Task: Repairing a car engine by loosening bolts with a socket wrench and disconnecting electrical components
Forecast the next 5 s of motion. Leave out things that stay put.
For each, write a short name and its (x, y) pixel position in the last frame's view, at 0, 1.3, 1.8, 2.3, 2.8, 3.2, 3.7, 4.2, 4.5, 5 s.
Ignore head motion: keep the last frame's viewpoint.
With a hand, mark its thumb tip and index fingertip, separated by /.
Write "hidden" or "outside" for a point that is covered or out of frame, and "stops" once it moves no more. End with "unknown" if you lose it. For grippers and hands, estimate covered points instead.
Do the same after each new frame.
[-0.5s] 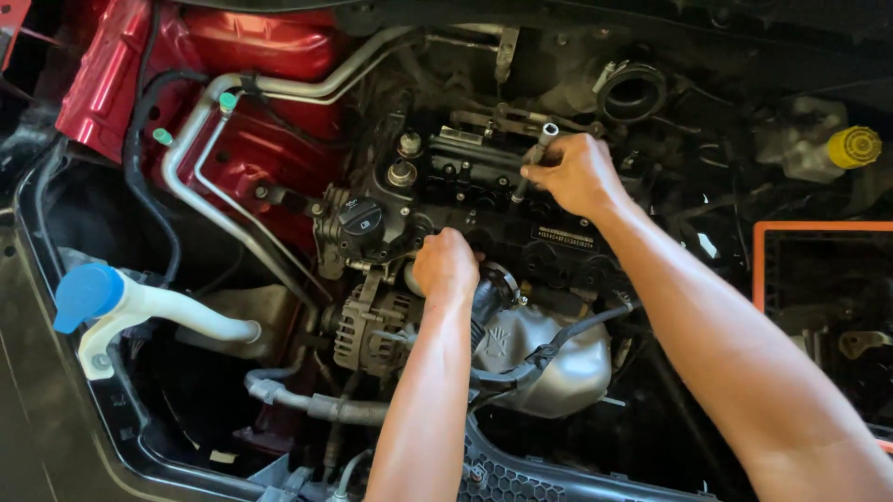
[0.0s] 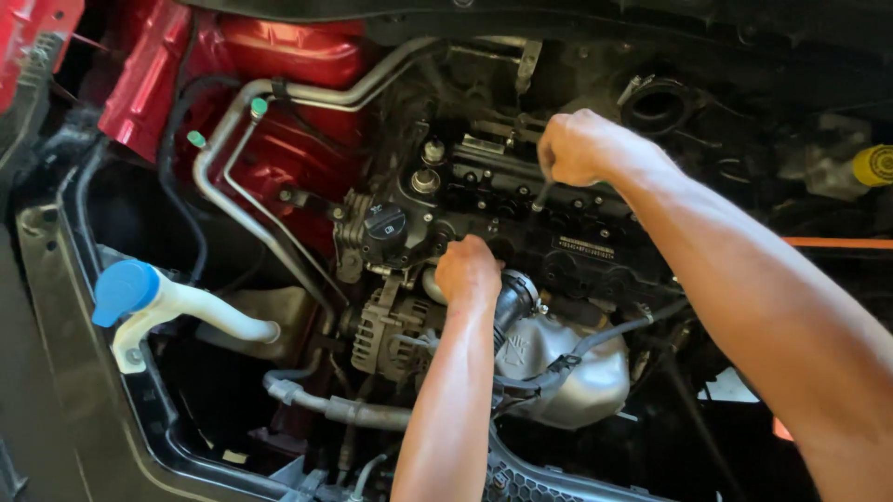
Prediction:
metal socket wrench: (546, 185) (550, 188) (555, 167) (499, 174) (490, 172) (497, 168) (490, 174) (491, 169) (490, 170) (494, 164)
left hand: (486, 263)/(478, 258) (495, 264)/(477, 259) (499, 261)/(475, 252) (496, 266)/(486, 260) (506, 263)/(482, 257) (506, 247)/(472, 253) stops
right hand: (549, 166)/(552, 173) (548, 171)/(554, 168) (551, 151)/(572, 145) (494, 153)/(508, 145) (484, 146)/(506, 143) (492, 147)/(515, 141) (490, 165)/(506, 155) (507, 141)/(502, 159) (504, 139)/(498, 151) (494, 143)/(511, 136)

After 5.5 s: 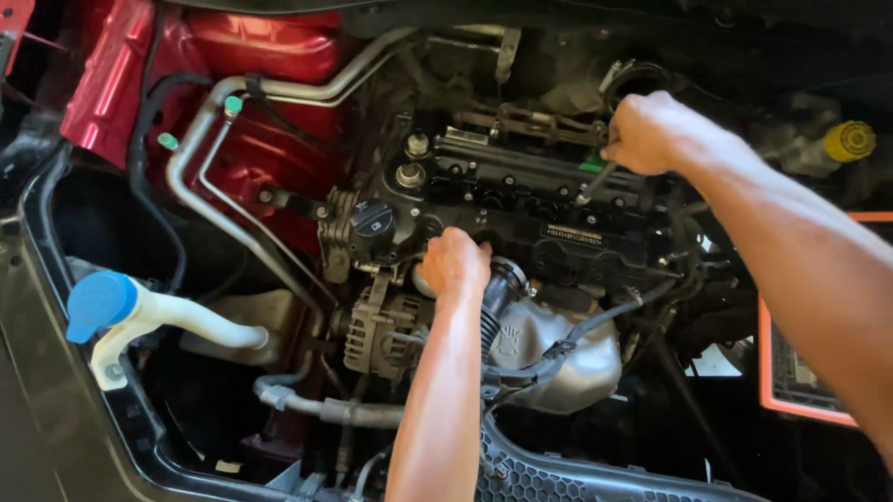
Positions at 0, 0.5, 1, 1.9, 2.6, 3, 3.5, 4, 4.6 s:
right hand: (604, 155)/(623, 152) (608, 172)/(598, 181) (616, 164)/(618, 167) (644, 119)/(618, 138) (620, 117)/(612, 145) (608, 163)/(623, 173) (591, 181)/(589, 169) (598, 164)/(599, 163) (607, 169)/(603, 179)

